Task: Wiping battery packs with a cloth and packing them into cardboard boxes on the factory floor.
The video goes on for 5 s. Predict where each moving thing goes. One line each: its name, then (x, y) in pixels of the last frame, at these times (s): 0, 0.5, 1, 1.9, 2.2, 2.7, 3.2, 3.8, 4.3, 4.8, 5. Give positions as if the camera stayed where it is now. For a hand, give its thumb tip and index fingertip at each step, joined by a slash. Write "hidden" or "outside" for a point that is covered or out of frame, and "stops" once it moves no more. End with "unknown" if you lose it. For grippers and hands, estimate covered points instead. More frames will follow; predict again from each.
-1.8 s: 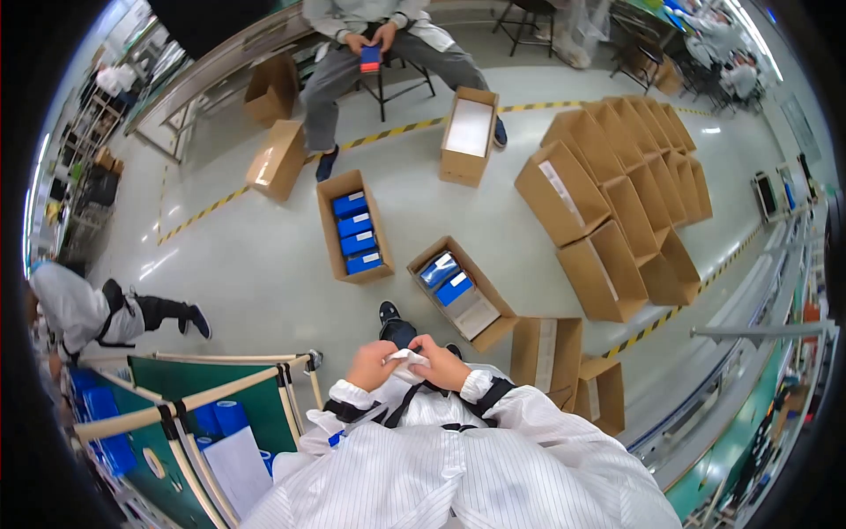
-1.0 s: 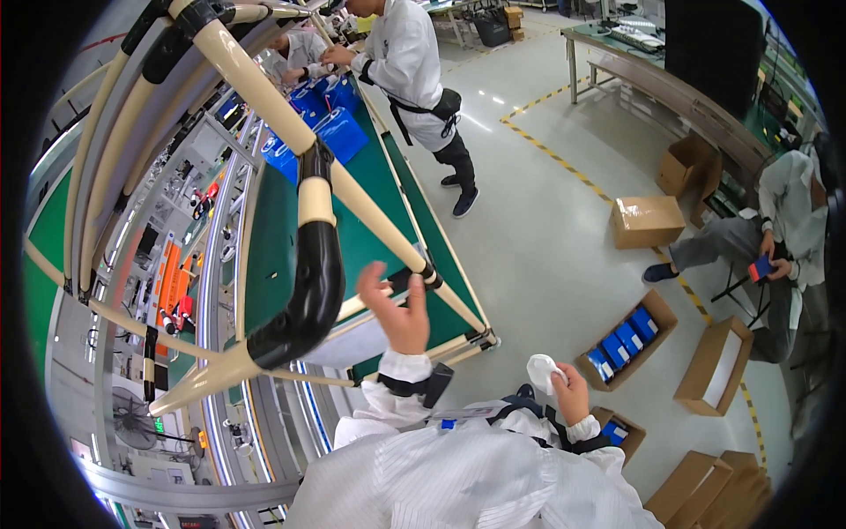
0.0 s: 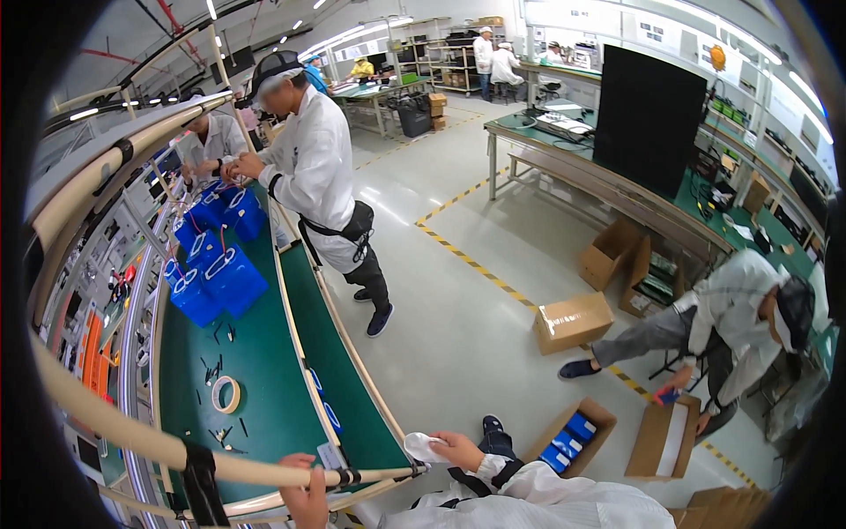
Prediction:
white wiping cloth: (423, 447) (476, 346) (404, 304) (292, 305) (261, 267) (241, 280) (259, 315) (216, 262) (216, 301) (209, 316) (205, 294)
blue battery pack with wires: (234, 280) (234, 280) (234, 280) (234, 280) (234, 280) (227, 287) (225, 308) (222, 302) stops
left hand: (314, 475)/(302, 465) (321, 420)/(281, 460) (407, 297)/(395, 290) (284, 302)/(282, 302) (263, 298)/(255, 299) (264, 270)/(234, 314) (254, 316)/(222, 345) (256, 312)/(211, 347) (206, 344)/(211, 327) stops
right hand: (431, 445)/(427, 439) (480, 345)/(477, 345) (407, 305)/(401, 310) (295, 305)/(290, 308) (264, 257)/(262, 263) (249, 277)/(246, 288) (267, 310)/(259, 321) (226, 262)/(225, 264) (231, 288)/(222, 286) (221, 301)/(216, 307) (212, 286)/(209, 293)

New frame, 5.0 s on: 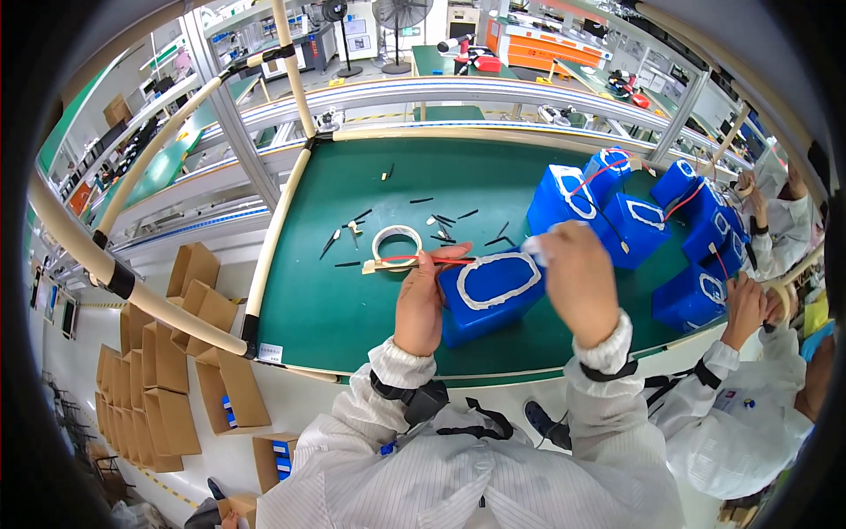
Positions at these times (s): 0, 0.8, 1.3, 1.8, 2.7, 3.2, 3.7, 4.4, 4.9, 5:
white wiping cloth: (534, 247) (535, 217) (501, 258) (568, 211) (482, 251) (496, 256) (498, 253) (507, 250) (493, 258) (480, 272)
left hand: (418, 252)/(460, 251) (419, 252)/(458, 247) (418, 254)/(458, 249) (418, 257)/(454, 253) (444, 293)/(451, 277) (443, 288)/(449, 274) (513, 345)/(513, 312) (488, 340)/(486, 310) (439, 310)/(441, 288) (422, 297)/(430, 279)
right hand: (548, 263)/(535, 255) (550, 240)/(536, 223) (549, 245)/(541, 239) (573, 227)/(561, 212) (506, 265)/(495, 259) (516, 269)/(502, 258) (516, 281)/(501, 271) (518, 281)/(507, 277) (509, 281)/(496, 275) (493, 289)/(482, 285)

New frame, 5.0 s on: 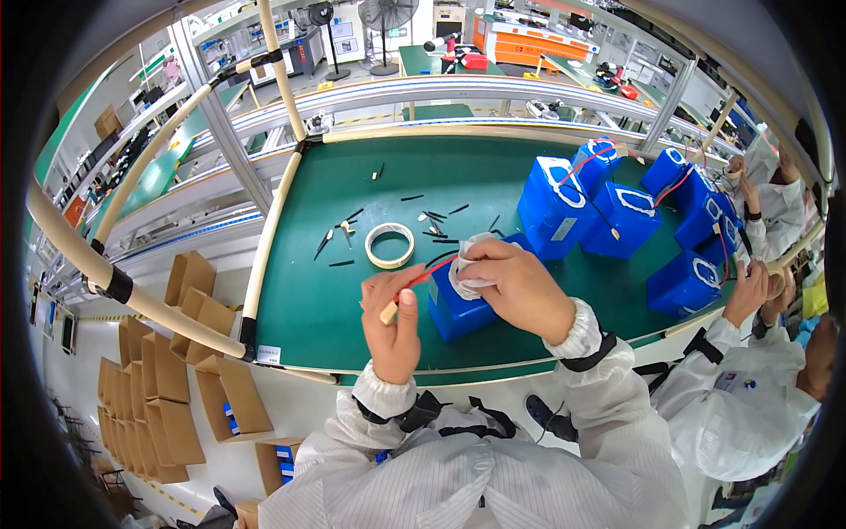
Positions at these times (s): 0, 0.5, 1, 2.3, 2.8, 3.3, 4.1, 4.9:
white wiping cloth: (471, 264) (558, 215) (532, 268) (426, 281) (448, 310) (452, 288) (509, 276) (515, 228)
blue battery pack with wires: (472, 292) (484, 284) (482, 287) (499, 273) (490, 278) (504, 273) (488, 284) (486, 280)
left hand: (414, 291)/(421, 273) (402, 269)/(414, 256) (403, 267)/(414, 255) (427, 234)/(436, 233) (421, 240)/(433, 239) (419, 238)/(432, 235) (413, 241)/(423, 243) (477, 316)/(440, 249)
right hand: (485, 281)/(474, 277) (567, 219)/(563, 203) (538, 290)/(532, 275) (432, 297)/(434, 269) (482, 333)/(470, 316) (457, 317)/(448, 300) (528, 288)/(527, 277) (523, 234)/(524, 234)

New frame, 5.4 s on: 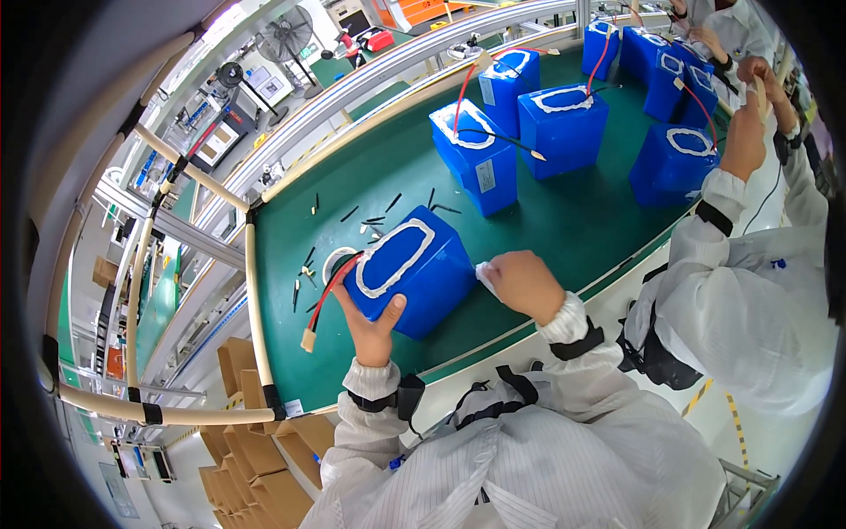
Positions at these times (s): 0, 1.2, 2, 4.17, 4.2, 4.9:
white wiping cloth: (485, 275) (459, 342) (385, 308) (365, 315) (399, 288) (435, 368)
blue battery pack with wires: (411, 271) (411, 285) (425, 268) (349, 355) (361, 348) (361, 370)
left hand: (402, 297)/(347, 265) (418, 333)/(357, 285) (388, 315)/(376, 307) (365, 382)/(312, 328) (363, 384)/(310, 330) (352, 407)/(303, 360)
right hand: (483, 263)/(491, 267) (468, 344)/(464, 330) (456, 301)/(398, 234) (390, 336)/(374, 329) (415, 311)/(402, 304) (432, 305)/(412, 339)

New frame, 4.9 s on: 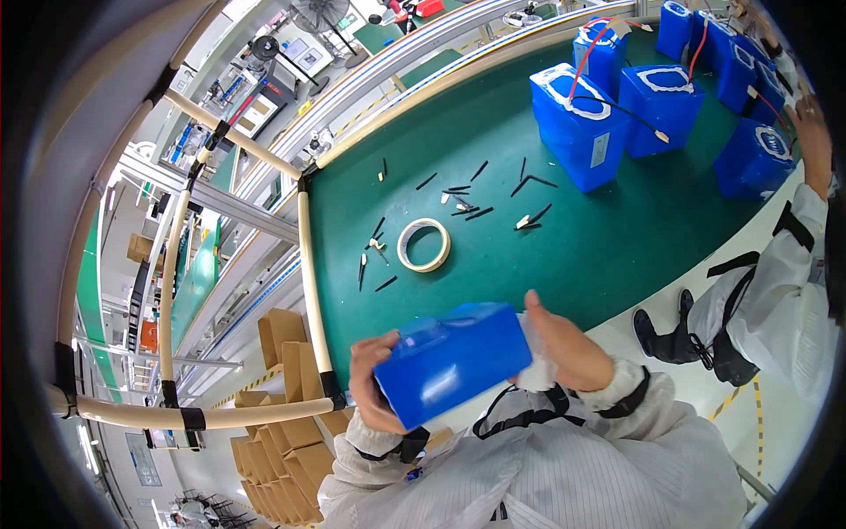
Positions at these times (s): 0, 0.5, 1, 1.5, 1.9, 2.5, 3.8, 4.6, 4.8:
white wiping cloth: (534, 360) (552, 417) (553, 413) (530, 395) (514, 445) outside (290, 526) (292, 489) (300, 442)
blue battery pack with wires: (452, 364) (472, 389) (497, 341) (451, 409) (447, 421) (475, 508) outside (335, 489) (320, 481)
left hand: (437, 404)/(384, 353) (454, 433)/(465, 439) (389, 411)/(410, 348) (402, 440)/(419, 391) (398, 443)/(427, 404) (444, 523)/(446, 487) outside (336, 511)/(333, 487) (327, 505)/(323, 482)
right hand: (537, 289)/(506, 327) (526, 371)/(503, 385) (555, 351)/(515, 361) (495, 419)/(506, 389) (487, 427)/(488, 415) outside (302, 526)/(301, 526) (282, 485)/(287, 481) (294, 443)/(296, 438)

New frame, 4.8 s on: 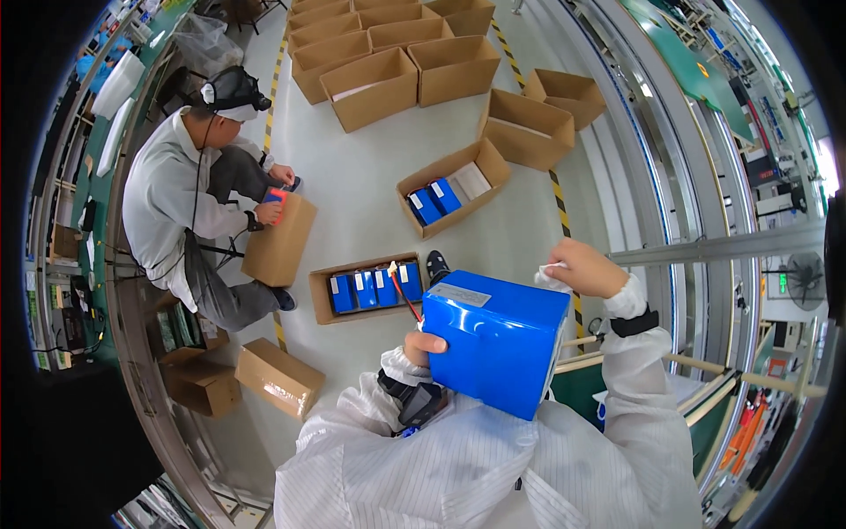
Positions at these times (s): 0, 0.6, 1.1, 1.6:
blue battery pack with wires: (494, 341) (505, 203) (516, 194) (481, 174)
left hand: (440, 342)/(470, 304) (493, 216)/(485, 173) (516, 163)/(508, 179) (463, 181)/(443, 180)
right hand: (551, 264)/(553, 261) (530, 206)/(498, 184) (544, 182)/(519, 196) (486, 175)/(496, 171)

